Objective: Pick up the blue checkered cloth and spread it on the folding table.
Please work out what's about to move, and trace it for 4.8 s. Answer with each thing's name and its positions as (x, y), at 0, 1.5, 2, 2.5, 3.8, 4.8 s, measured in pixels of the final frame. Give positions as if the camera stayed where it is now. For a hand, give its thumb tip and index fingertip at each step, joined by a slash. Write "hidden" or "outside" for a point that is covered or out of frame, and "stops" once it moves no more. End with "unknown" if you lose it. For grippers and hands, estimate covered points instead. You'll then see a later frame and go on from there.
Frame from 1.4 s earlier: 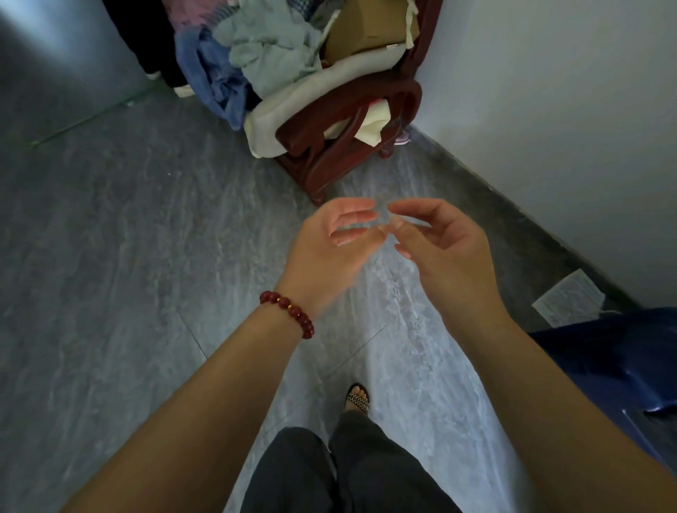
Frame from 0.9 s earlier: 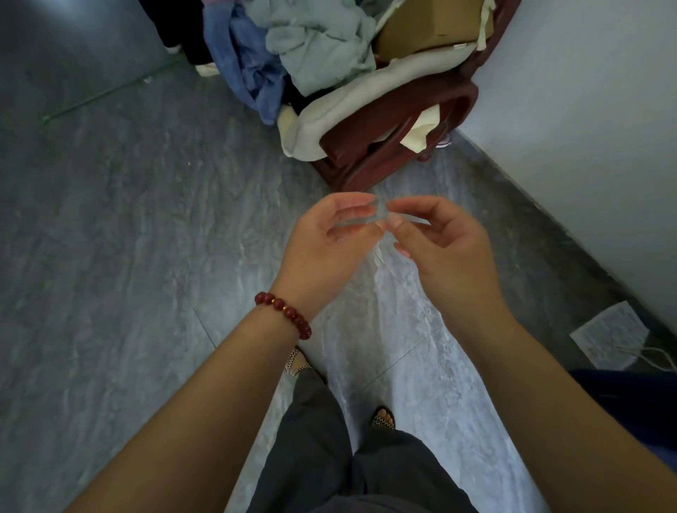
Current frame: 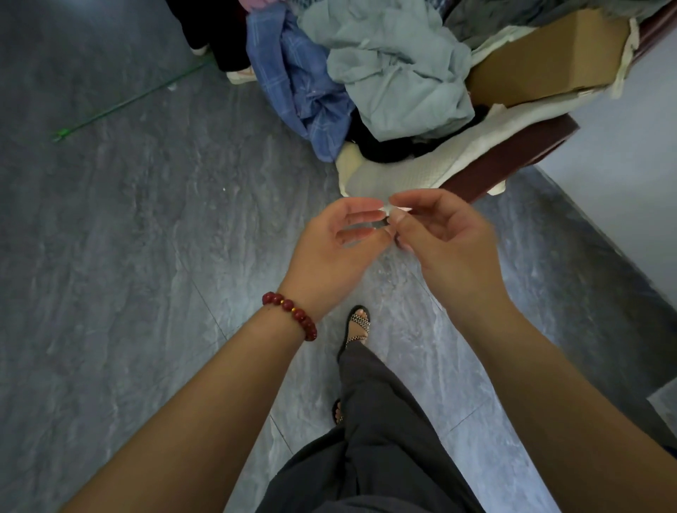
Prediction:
blue checkered cloth: (299, 85) (299, 85) (299, 85) (299, 85) (299, 85) (307, 96)
left hand: (394, 224)/(387, 205) outside outside outside outside (295, 33)/(291, 34)
right hand: (391, 212)/(392, 199) outside outside outside outside (295, 57)/(317, 56)

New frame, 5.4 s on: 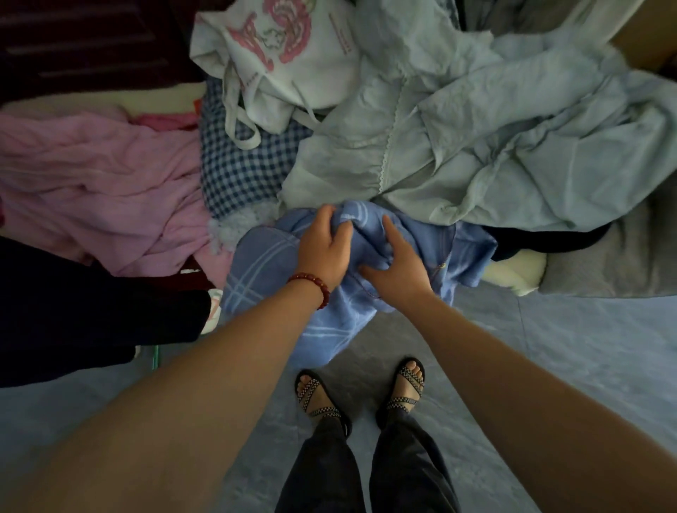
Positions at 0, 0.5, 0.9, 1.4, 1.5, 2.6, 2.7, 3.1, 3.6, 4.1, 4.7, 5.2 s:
blue checkered cloth: (358, 270) (365, 212) (510, 232) outside outside hidden hidden hidden hidden hidden hidden hidden
left hand: (348, 218)/(346, 226) (386, 159)/(384, 155) (552, 134)/(535, 110) outside unknown
right hand: (362, 261)/(383, 216) (403, 175)/(410, 153) (577, 172)/(591, 179) outside outside unknown

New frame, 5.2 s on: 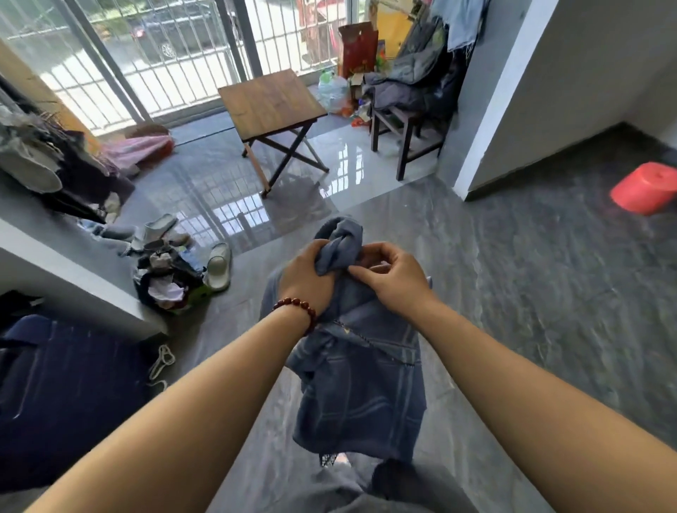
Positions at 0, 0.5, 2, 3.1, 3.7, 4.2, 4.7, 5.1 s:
blue checkered cloth: (354, 344) (352, 264) (312, 150) (287, 106) (278, 100) (279, 101) (290, 104) (290, 120)
left hand: (337, 263)/(335, 244) (327, 148)/(322, 141) (275, 16)/(271, 19) outside outside unknown
right hand: (347, 267)/(355, 255) (335, 168)/(335, 154) (293, 36)/(287, 30) outside outside outside outside (266, 8)/(266, 6)

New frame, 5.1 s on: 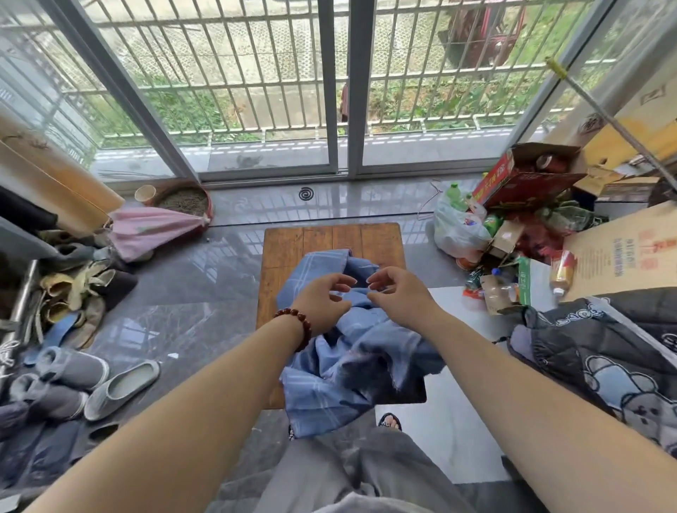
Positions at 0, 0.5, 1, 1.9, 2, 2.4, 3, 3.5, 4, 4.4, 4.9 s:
blue checkered cloth: (358, 344) (358, 344) (358, 344) (358, 344) (358, 344) (350, 342) (349, 318) (343, 276) (332, 295) (335, 287) (339, 303)
left hand: (348, 301)/(355, 282) (342, 296)/(348, 281) (328, 269)/(337, 261) (328, 302)/(336, 271) (324, 297)/(329, 273) (323, 299)/(325, 270) (328, 272)/(338, 262) (319, 237)/(315, 217) (318, 237)/(317, 240) (334, 222)/(320, 211) (336, 250)/(337, 242)
right hand: (368, 292)/(368, 284) (365, 290)/(362, 286) (342, 264)/(340, 262) (344, 309)/(354, 291) (340, 316)/(358, 290) (348, 300)/(355, 306) (336, 281)/(350, 277) (343, 224)/(344, 233) (328, 230)/(336, 225) (342, 220)/(344, 223) (330, 211)/(335, 210)

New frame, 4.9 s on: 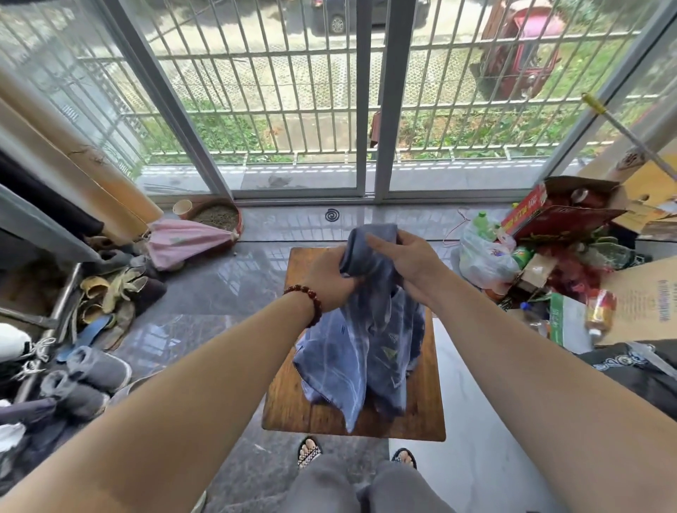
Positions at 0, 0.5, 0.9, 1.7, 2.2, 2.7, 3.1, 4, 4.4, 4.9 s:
blue checkered cloth: (362, 328) (367, 321) (367, 320) (358, 318) (344, 294) (331, 279) (310, 274) (300, 274) (297, 257) (308, 259)
left hand: (363, 276)/(364, 268) (341, 253)/(344, 259) (389, 285)/(382, 251) (314, 239)/(324, 244) (337, 195)/(335, 207) (296, 177)/(298, 185) (283, 179)/(287, 179) (221, 172)/(215, 181) (229, 143)/(227, 149) (241, 165)/(236, 176)
right hand: (360, 238)/(365, 236) (407, 250)/(401, 250) (390, 229)/(380, 230) (398, 270)/(387, 261) (346, 239)/(344, 242) (380, 244)/(383, 231) (347, 277)/(356, 274) (378, 251)/(377, 259) (320, 284)/(333, 259) (383, 227)/(370, 210)

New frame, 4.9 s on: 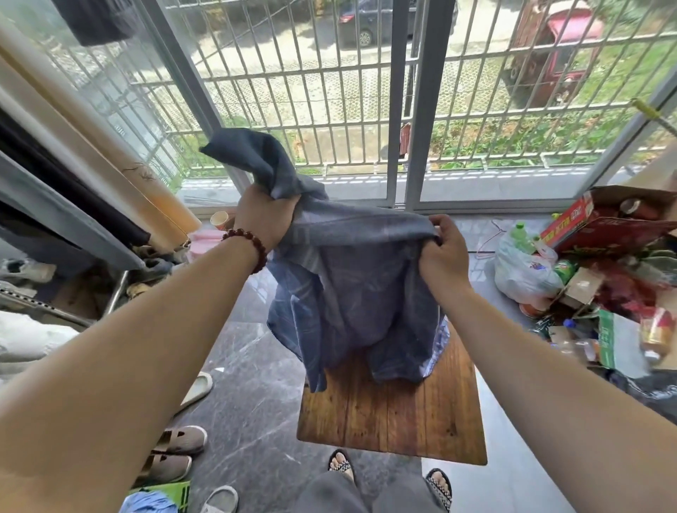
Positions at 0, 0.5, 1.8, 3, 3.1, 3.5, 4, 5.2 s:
blue checkered cloth: (349, 273) (364, 298) (384, 310) (424, 329) (433, 333) (437, 342) (388, 407) (402, 462)
left hand: (296, 185)/(291, 196) (341, 257)/(338, 244) (339, 259)/(355, 267) (394, 306)/(387, 271) (371, 293)/(386, 278) (325, 319)/(342, 307) (346, 326)/(362, 307) (412, 420)/(367, 394)
right hand: (431, 244)/(418, 227) (383, 273)/(403, 234) (427, 264)/(438, 243) (481, 301)/(477, 279) (506, 293)/(492, 286) (535, 305)/(531, 287) (370, 403)/(396, 351) (380, 360)/(389, 382)

